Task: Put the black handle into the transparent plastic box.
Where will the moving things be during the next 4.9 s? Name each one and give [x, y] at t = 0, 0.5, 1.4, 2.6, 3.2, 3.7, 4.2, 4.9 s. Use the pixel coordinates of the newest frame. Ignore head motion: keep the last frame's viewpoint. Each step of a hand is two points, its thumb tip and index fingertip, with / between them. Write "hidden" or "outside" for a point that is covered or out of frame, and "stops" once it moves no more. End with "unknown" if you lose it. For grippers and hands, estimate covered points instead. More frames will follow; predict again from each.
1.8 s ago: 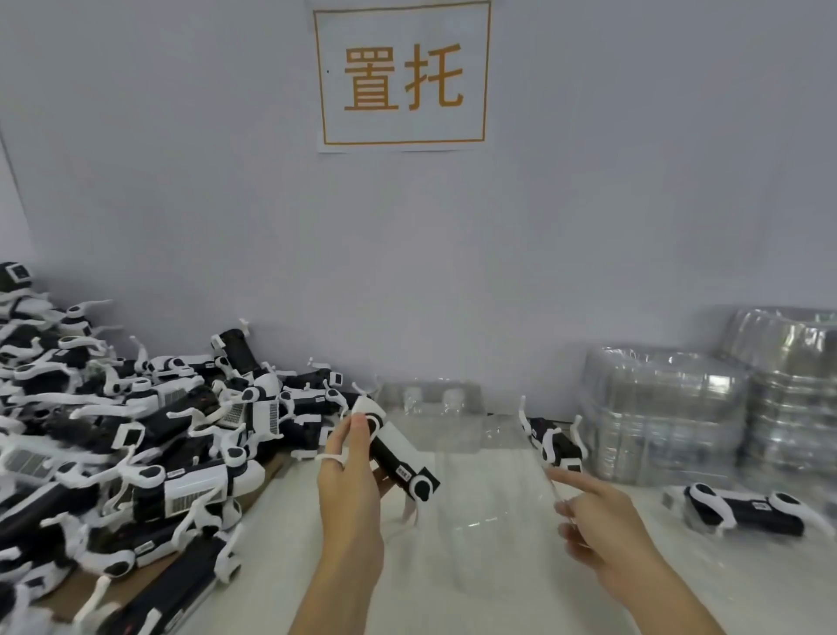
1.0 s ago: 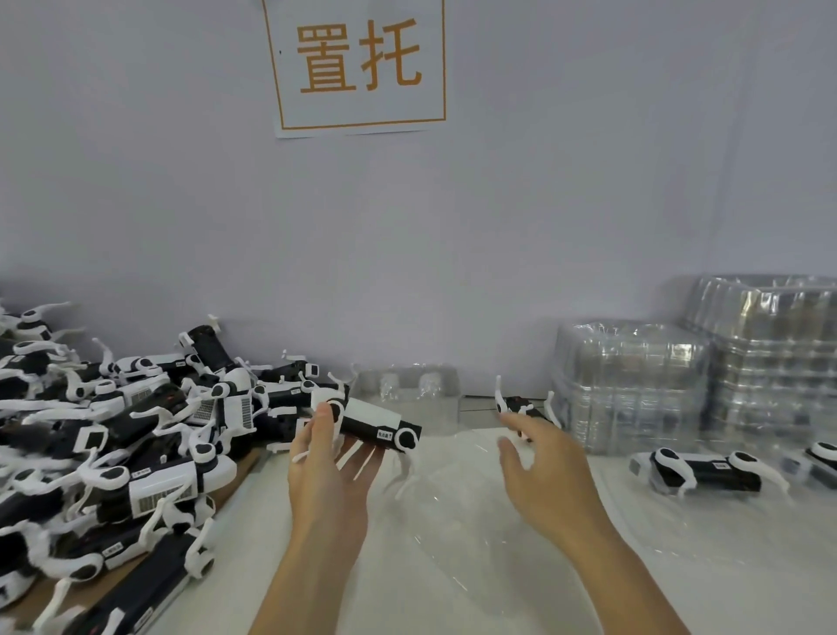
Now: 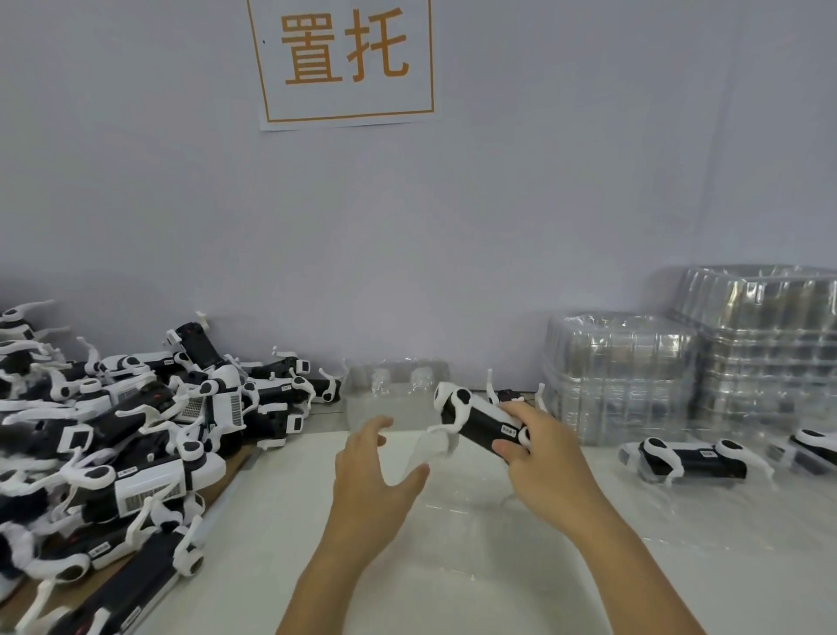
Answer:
black and white toy robot dog: [484, 420] [472, 435] [455, 470] [450, 483] [456, 483] [452, 479] [441, 483] [451, 461]
clear plastic tray: [464, 517] [471, 533] [458, 530] [452, 522] [458, 523] [454, 519] [451, 511] [459, 484]
left hand: [424, 465]/[405, 425] [402, 473]/[410, 442] [387, 473]/[408, 426] [417, 466]/[434, 468] [423, 468]/[428, 460] [420, 464]/[416, 444] [400, 449]/[414, 430] [463, 479]/[449, 480]
right hand: [497, 438]/[485, 405] [492, 444]/[476, 416] [469, 471]/[459, 434] [474, 478]/[460, 457] [491, 465]/[484, 445] [502, 462]/[495, 477] [417, 467]/[412, 467] [538, 405]/[519, 392]

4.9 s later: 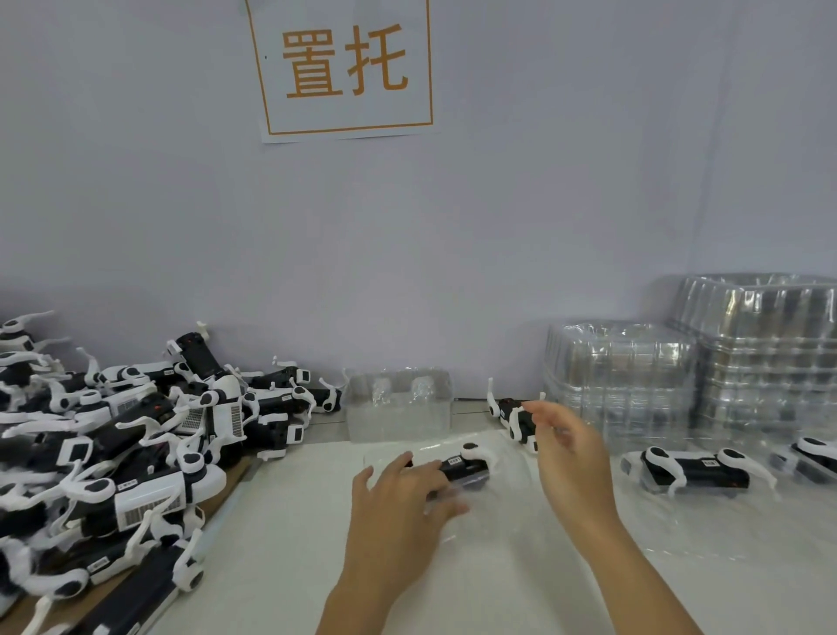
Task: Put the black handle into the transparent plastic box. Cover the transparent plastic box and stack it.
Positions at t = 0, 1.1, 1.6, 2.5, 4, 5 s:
black and white toy robot dog: [452, 471] [439, 434] [448, 489] [575, 470] [672, 465] [672, 465]
clear plastic tray: [460, 495] [439, 446] [457, 503] [583, 491] [666, 493] [666, 493]
stack of clear plastic trays: [399, 405] [399, 405] [399, 405] [399, 405] [465, 414] [489, 410]
left hand: [465, 490]/[451, 491] [416, 429]/[434, 430] [469, 517]/[462, 475] [400, 431]/[403, 413] [443, 420]/[432, 428] [319, 390]/[321, 386]
right hand: [539, 414]/[520, 402] [469, 413]/[462, 375] [562, 410]/[552, 387] [473, 474]/[465, 442] [446, 445]/[452, 420] [498, 430]/[506, 407]

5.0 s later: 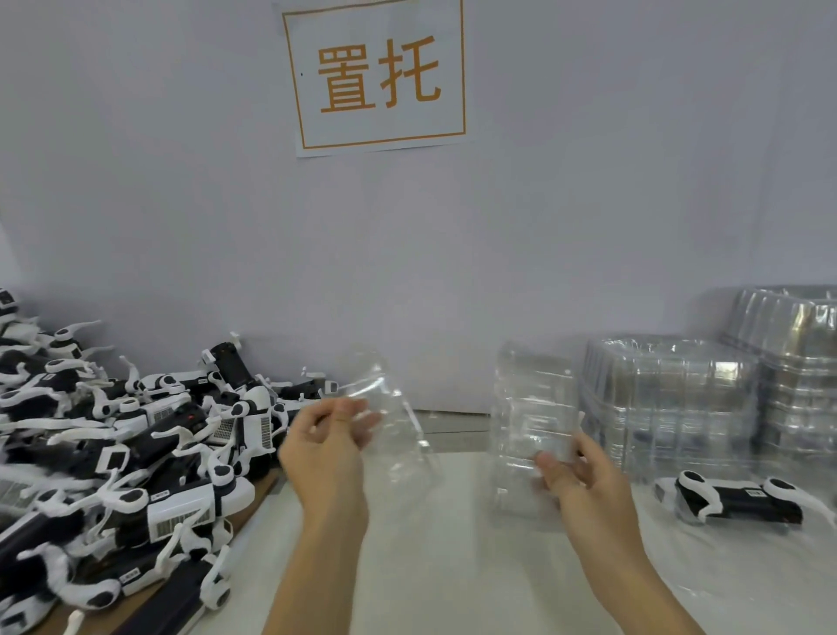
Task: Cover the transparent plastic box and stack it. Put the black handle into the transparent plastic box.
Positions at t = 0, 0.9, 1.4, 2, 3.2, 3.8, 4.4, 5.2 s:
black and white toy robot dog: [182, 507] [182, 507] [182, 507] [184, 508] [445, 392] [544, 405] [455, 490] [463, 514]
clear plastic tray: [386, 432] [378, 388] [470, 524] [474, 546] [462, 549] [462, 549] [465, 549] [467, 554]
stack of clear plastic trays: [534, 436] [458, 438] stops
left hand: [350, 406]/[352, 402] [321, 407]/[323, 408] [409, 451]/[421, 460] [251, 481]/[237, 457] [446, 375]/[432, 370] [426, 407]/[442, 395] [413, 510]/[416, 463] [410, 500]/[430, 510]
right hand: [537, 453]/[545, 429] [485, 500]/[473, 446] [550, 431]/[539, 409] [556, 460]/[557, 458] [449, 485]/[490, 398] [529, 423]/[546, 416] [470, 506]/[463, 477] [471, 521]/[470, 480]

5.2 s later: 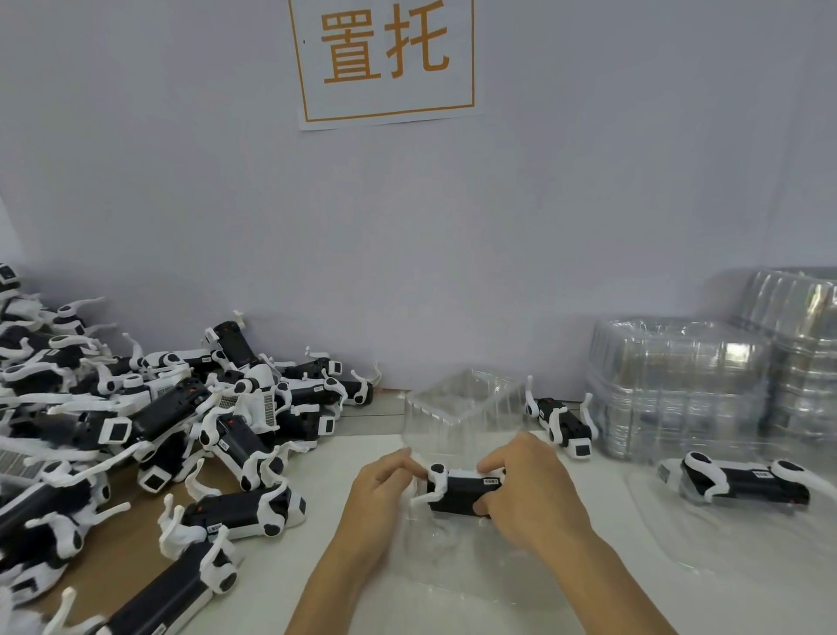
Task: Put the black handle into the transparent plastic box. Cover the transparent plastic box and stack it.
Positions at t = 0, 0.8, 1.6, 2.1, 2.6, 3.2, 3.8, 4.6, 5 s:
black and white toy robot dog: [467, 491] [460, 491] [470, 487] [463, 485] [493, 471] [427, 382] [488, 480] [675, 481] [665, 484]
clear plastic tray: [471, 530] [470, 529] [475, 525] [473, 518] [499, 489] [418, 382] [497, 499] [669, 508] [665, 517]
stack of clear plastic trays: [464, 411] [464, 411] [464, 411] [464, 411] [464, 411] [464, 411] [464, 411] [464, 411] [489, 404]
left hand: [414, 477]/[434, 487] [416, 486]/[443, 463] [412, 481]/[421, 434] [413, 474]/[435, 462] [525, 499]/[505, 462] [372, 372]/[411, 371] [529, 511]/[490, 496] [466, 434]/[456, 393] [461, 400]/[445, 406]
right hand: [475, 498]/[474, 458] [430, 481]/[437, 513] [513, 465]/[513, 478] [442, 467]/[432, 477] [549, 404]/[528, 390] [450, 417]/[430, 404] [559, 408]/[531, 398] [573, 467]/[547, 452] [546, 431]/[526, 436]

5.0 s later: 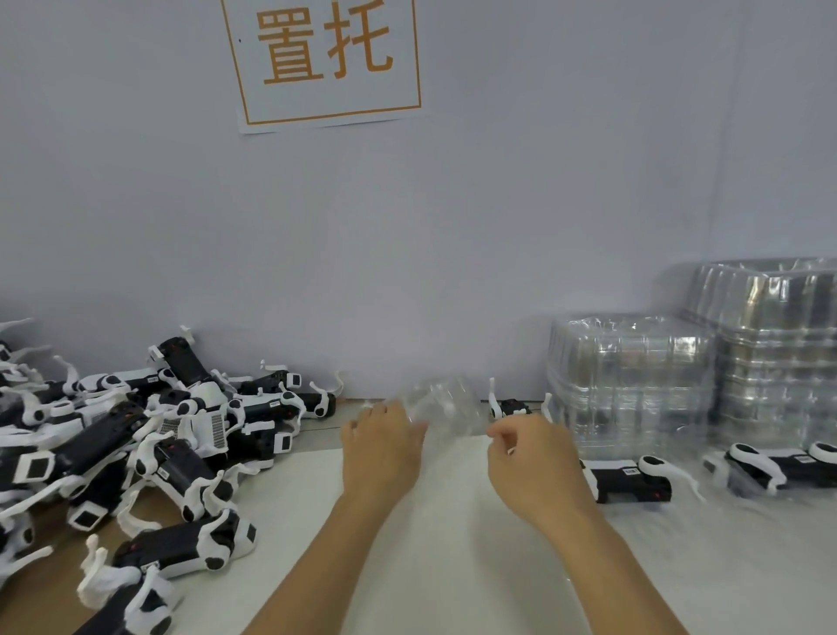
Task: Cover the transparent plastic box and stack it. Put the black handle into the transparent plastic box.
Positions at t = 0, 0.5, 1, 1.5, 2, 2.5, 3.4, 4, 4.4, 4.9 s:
stack of clear plastic trays: [429, 416] [421, 423] [298, 365] [301, 416] stops
black and white toy robot dog: [183, 546] [183, 546] [183, 546] [172, 544] [227, 498] [422, 457] [456, 446] [426, 403] [494, 371] [488, 382]
clear plastic tray: hidden hidden [496, 440] [356, 556] [356, 556] [356, 556] [356, 556] [356, 556] [399, 549] [394, 546]
left hand: [418, 409]/[402, 416] [383, 391]/[399, 404] [317, 412]/[317, 378] [244, 497]/[224, 479] [208, 450]/[229, 438] [426, 398]/[439, 382] [462, 487]/[468, 393] [408, 386]/[454, 419] [354, 480]/[396, 463] [365, 448]/[356, 465]
right hand: [500, 436]/[482, 443] [455, 409]/[436, 410] [568, 398]/[544, 398] [484, 493]/[474, 502] [400, 496]/[396, 488] [437, 399]/[395, 416] [461, 419]/[434, 426] [403, 432]/[403, 422] [484, 388]/[498, 399] [481, 396]/[495, 393]

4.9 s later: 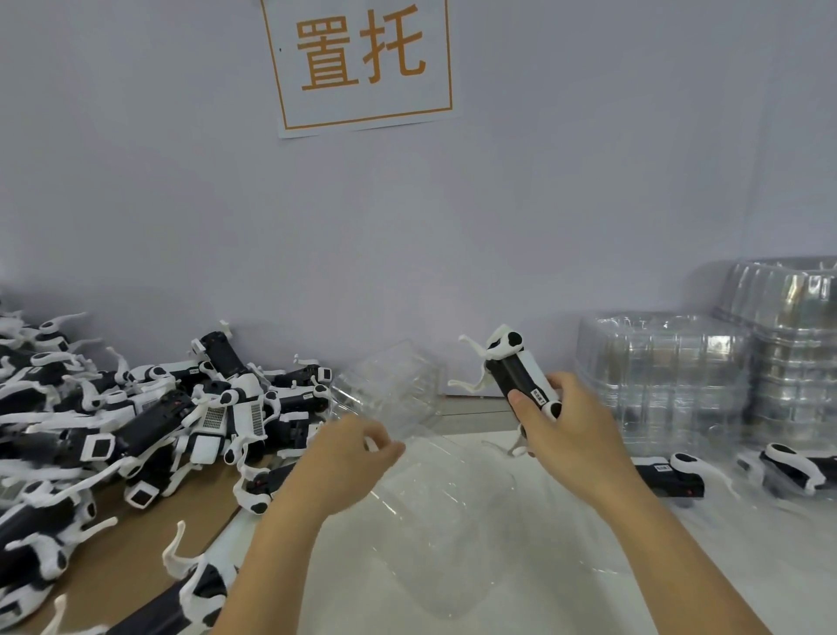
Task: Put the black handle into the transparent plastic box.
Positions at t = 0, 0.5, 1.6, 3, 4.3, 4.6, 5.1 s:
black and white toy robot dog: [522, 376] [485, 401] [440, 520] [416, 370] [473, 482] [557, 466] [644, 463]
clear plastic tray: [442, 524] [456, 544] [446, 564] [407, 375] [482, 514] [568, 492] [640, 489]
left hand: [402, 437]/[393, 453] [409, 469]/[399, 437] [414, 490]/[419, 474] [388, 351]/[421, 366] [422, 460]/[392, 455] [495, 476]/[507, 481] [379, 390]/[332, 374]
right hand: [514, 390]/[527, 388] [488, 416]/[492, 412] [424, 510]/[403, 483] [479, 395]/[463, 382] [616, 452]/[608, 470] [534, 422]/[515, 406] [568, 482]/[536, 469]

